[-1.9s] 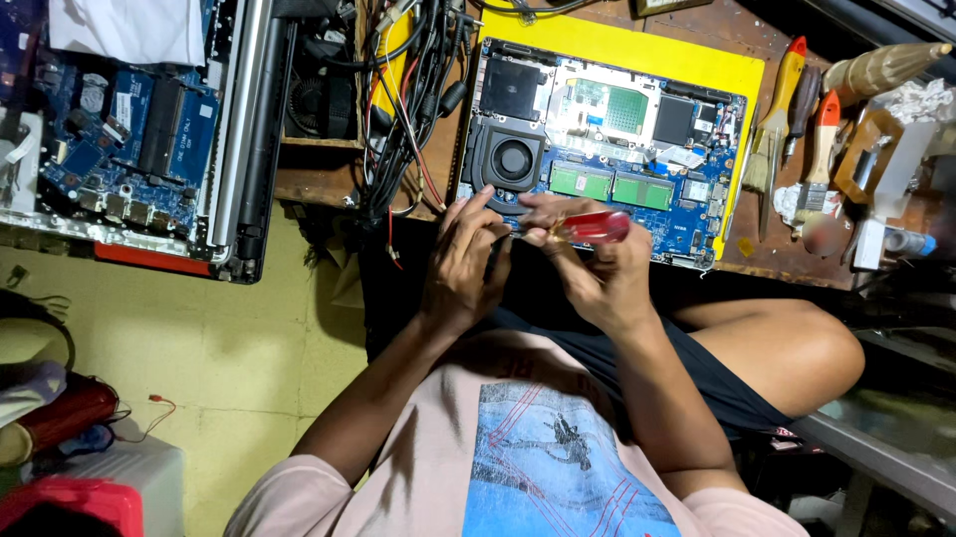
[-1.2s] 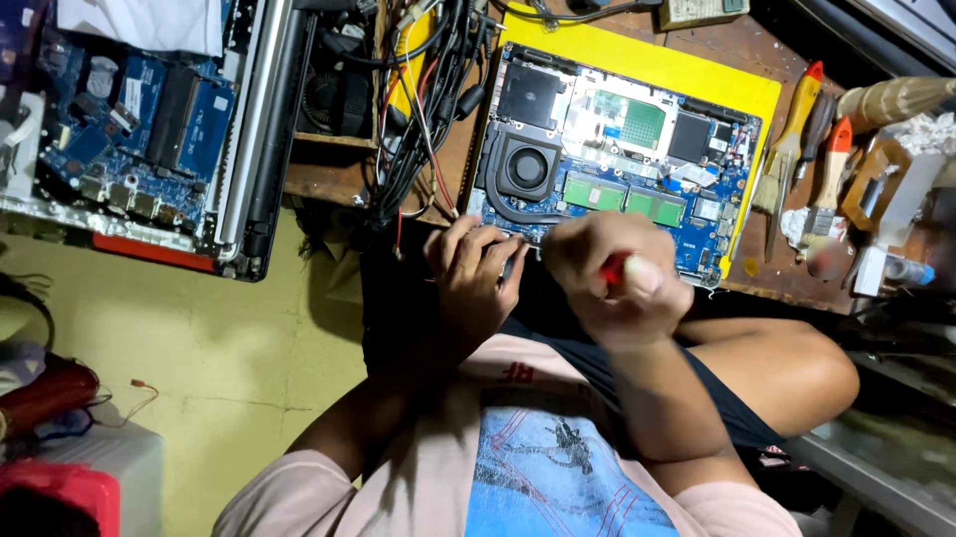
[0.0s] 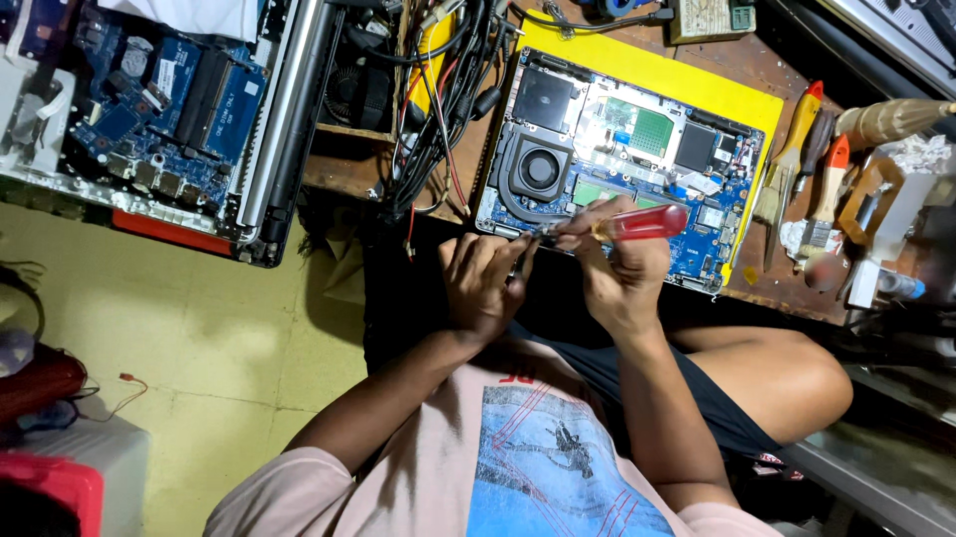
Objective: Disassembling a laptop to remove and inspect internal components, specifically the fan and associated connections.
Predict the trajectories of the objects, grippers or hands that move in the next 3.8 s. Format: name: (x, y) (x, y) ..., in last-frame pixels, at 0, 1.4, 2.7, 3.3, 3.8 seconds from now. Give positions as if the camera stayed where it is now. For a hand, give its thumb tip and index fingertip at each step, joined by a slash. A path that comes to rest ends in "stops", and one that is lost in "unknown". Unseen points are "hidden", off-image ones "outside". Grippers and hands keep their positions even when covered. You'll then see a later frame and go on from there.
red-handled screwdriver: (615, 227) (724, 234) (543, 200) (552, 196) (561, 193)
left hand: (532, 248)/(526, 242) (540, 240)/(544, 234) (476, 220)/(481, 199) (497, 219)/(496, 208) (513, 208)/(519, 215)
right hand: (566, 228)/(567, 234) (631, 231)/(635, 234) (497, 208)/(495, 208) (533, 208)/(510, 202) (605, 170)/(532, 182)

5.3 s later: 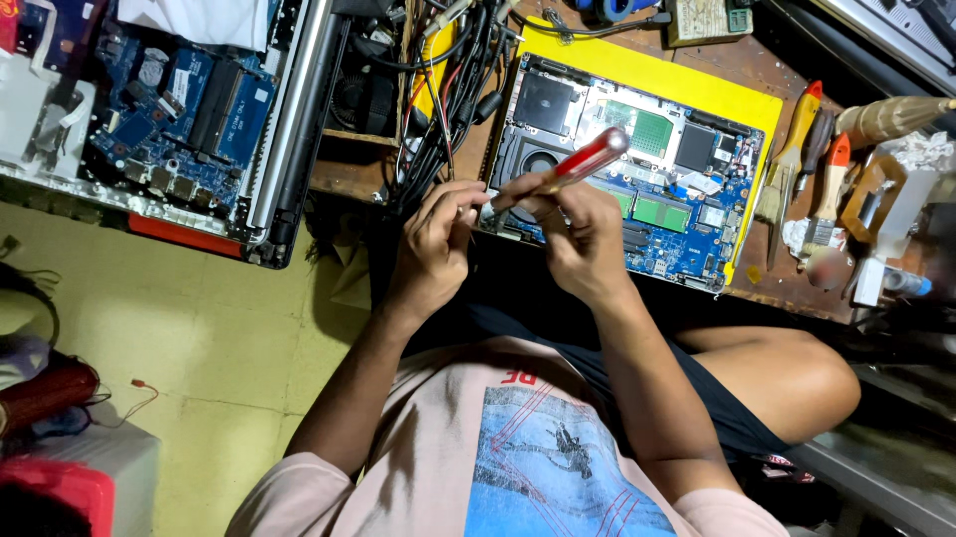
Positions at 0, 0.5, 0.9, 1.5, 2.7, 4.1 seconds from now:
red-handled screwdriver: (565, 173) (639, 148) (664, 155) (653, 165) (606, 186) (522, 179)
left hand: (472, 207)/(489, 195) (494, 216)/(489, 213) (482, 200)/(485, 201) (519, 207)/(507, 186) (469, 224)/(495, 206) (514, 197)/(515, 199)
right hand: (511, 197)/(498, 190) (577, 170)/(570, 162) (604, 167)/(599, 164) (589, 179)/(585, 173) (547, 191)/(531, 202) (573, 157)/(483, 157)

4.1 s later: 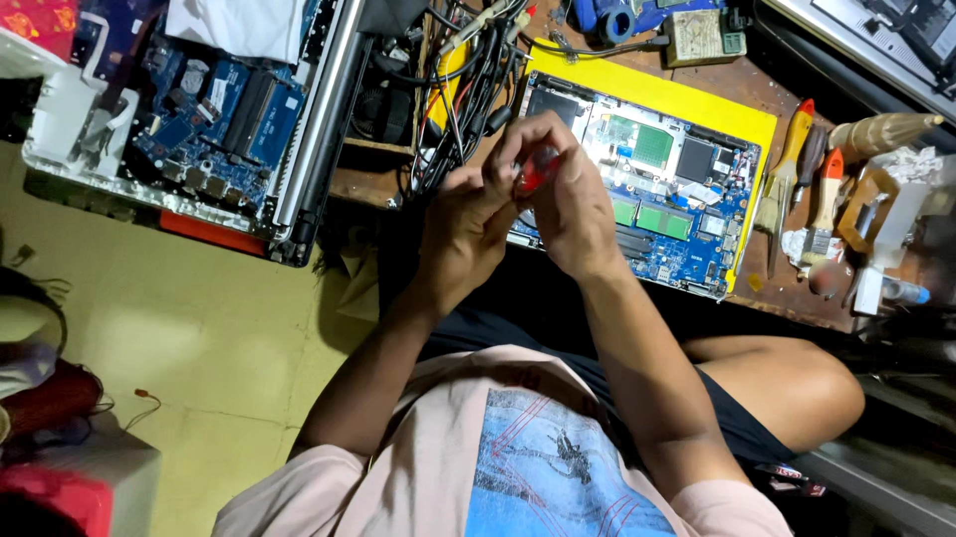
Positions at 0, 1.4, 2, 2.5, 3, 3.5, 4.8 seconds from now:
red-handled screwdriver: (533, 175) (563, 186) (663, 154) (677, 158) (672, 165) (660, 173) (550, 111)
left hand: (523, 198)/(524, 201) (491, 207)/(506, 190) (508, 212)/(507, 209) (497, 197)/(496, 200) (530, 199)/(526, 197) (495, 196)/(514, 182) (514, 175)/(510, 176)
right hand: (581, 151)/(497, 155) (524, 198)/(517, 194) (611, 168)/(606, 163) (626, 165)/(626, 158) (612, 174)/(612, 166) (601, 176)/(604, 168) (555, 112)/(524, 88)

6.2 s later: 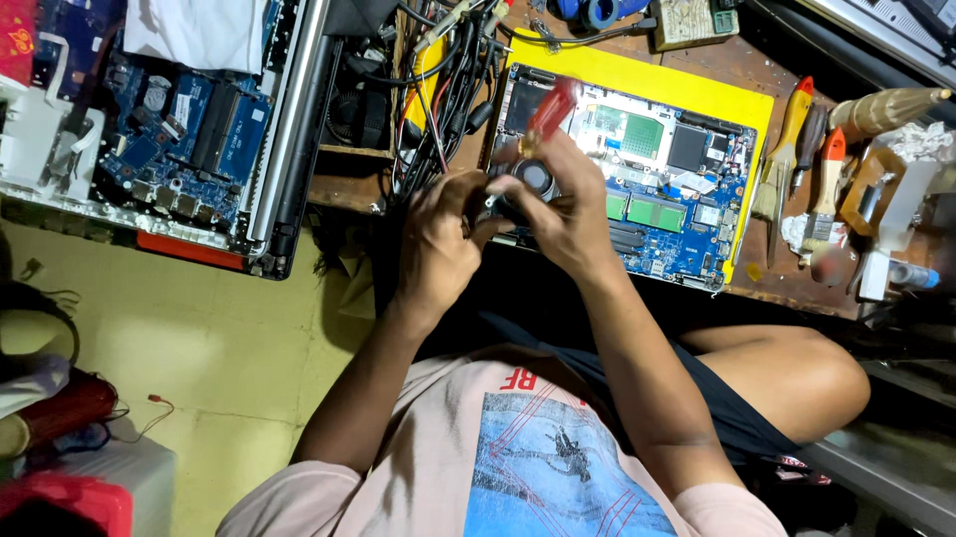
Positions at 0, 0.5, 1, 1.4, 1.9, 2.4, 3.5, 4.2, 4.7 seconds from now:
red-handled screwdriver: (538, 131) (548, 138) (633, 137) (655, 141) (660, 156) (633, 122) (517, 188) (512, 167) (727, 145)
left hand: (516, 225)/(487, 180) (503, 216)/(486, 182) (500, 218)/(487, 181) (505, 209)/(498, 202) (533, 195)/(529, 184) (491, 217)/(492, 190) (488, 225)/(487, 213) (498, 232)/(502, 217) (570, 214)/(585, 196)
right hand: (496, 178)/(498, 153) (500, 179)/(499, 154) (573, 157)/(569, 150) (604, 156)/(601, 151) (594, 170)/(589, 167) (613, 166)/(577, 155) (506, 210)/(496, 226) (504, 205)/(510, 219) (682, 172)/(679, 174)

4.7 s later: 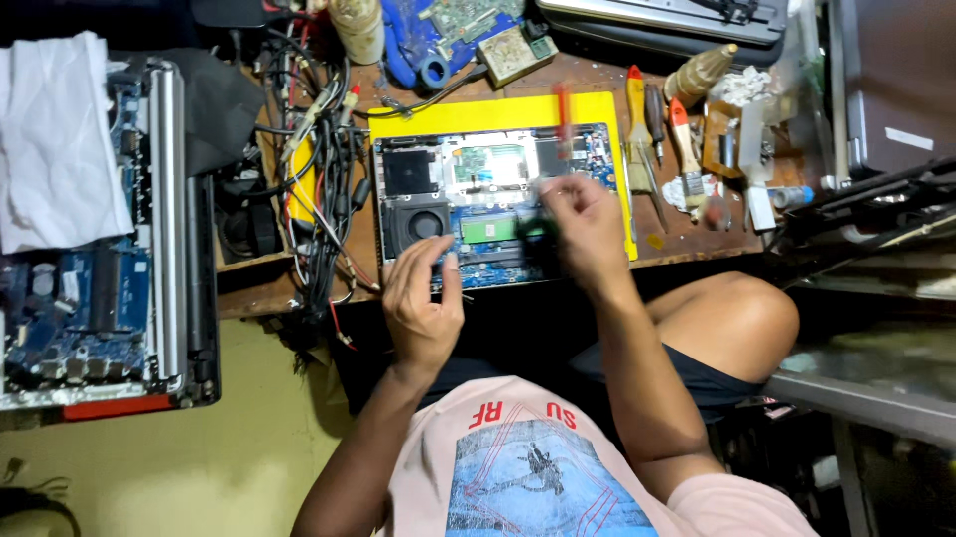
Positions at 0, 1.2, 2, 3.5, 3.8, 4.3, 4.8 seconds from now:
red-handled screwdriver: (566, 152) (727, 96) (616, 154) (683, 267) (680, 268) (631, 233) (585, 243)
left hand: (448, 257)/(452, 239) (405, 237)/(415, 223) (379, 229)/(393, 210) (552, 271)/(519, 236) (550, 267)/(520, 239) (569, 273)/(582, 234) (558, 257)/(573, 262)
right hand: (539, 186)/(540, 188) (709, 118)/(691, 109) (602, 191)/(583, 199) (711, 265)/(658, 282) (707, 263)/(657, 286) (659, 228)/(615, 245) (580, 256)/(579, 228)

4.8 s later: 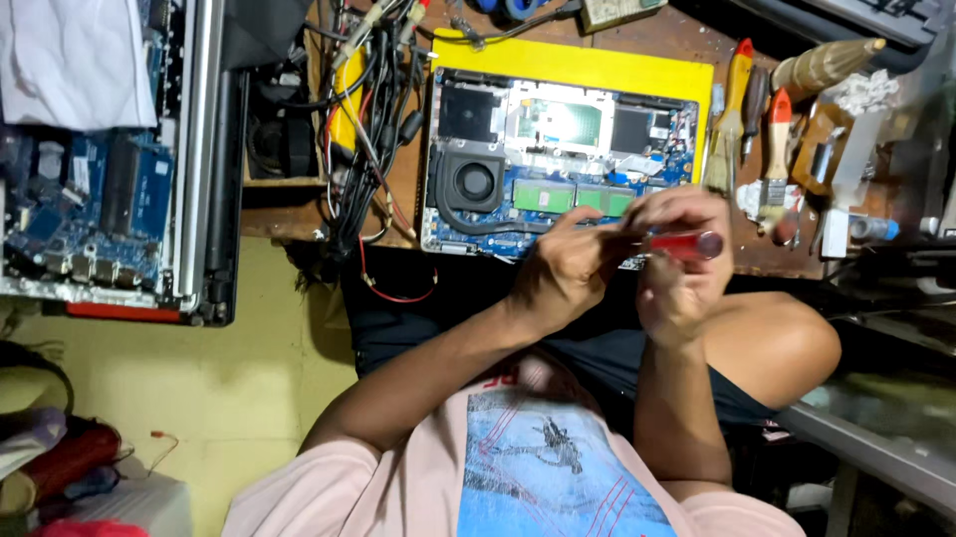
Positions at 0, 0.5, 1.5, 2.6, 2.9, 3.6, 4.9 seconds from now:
red-handled screwdriver: (669, 243) (701, 229) (697, 234) (712, 240) (736, 226) (707, 212) (724, 197)
left hand: (620, 244)/(635, 254) (642, 243)/(638, 241) (631, 242)/(639, 242) (558, 236)/(564, 220) (561, 237)/(569, 221) (591, 233)/(602, 212) (661, 225)/(668, 215)
right hand: (664, 259)/(663, 222) (773, 296)/(725, 212) (637, 228)/(651, 228) (645, 235)/(646, 233) (684, 221)/(665, 213) (652, 208)/(645, 211) (780, 199)/(756, 174)

